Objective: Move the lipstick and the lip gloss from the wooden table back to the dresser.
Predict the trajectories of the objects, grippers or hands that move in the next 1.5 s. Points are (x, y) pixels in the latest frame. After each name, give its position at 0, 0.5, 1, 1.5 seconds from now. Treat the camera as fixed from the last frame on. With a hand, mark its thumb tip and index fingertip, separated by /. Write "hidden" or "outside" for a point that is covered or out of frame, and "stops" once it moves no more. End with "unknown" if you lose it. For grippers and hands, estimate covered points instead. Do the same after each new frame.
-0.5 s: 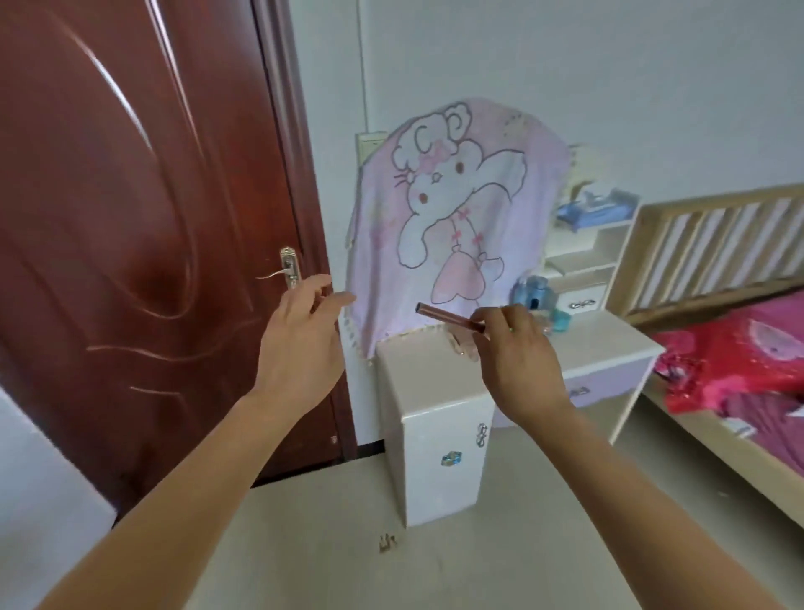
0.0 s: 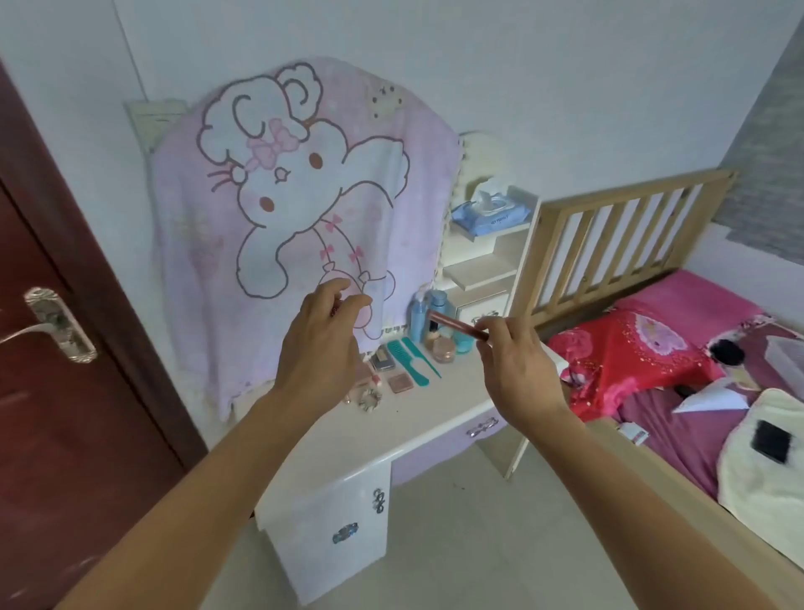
slim reddish-brown lip gloss tube: (459, 326) (477, 276) (383, 316) (385, 360)
small dark red lipstick: (337, 301) (403, 266) (363, 331) (332, 380)
left hand: (345, 342)/(362, 304) (410, 291)/(416, 270) (342, 351)/(344, 338) (330, 385)/(327, 378)
right hand: (484, 342)/(485, 327) (493, 287)/(493, 279) (397, 319)/(393, 314) (392, 367)/(394, 369)

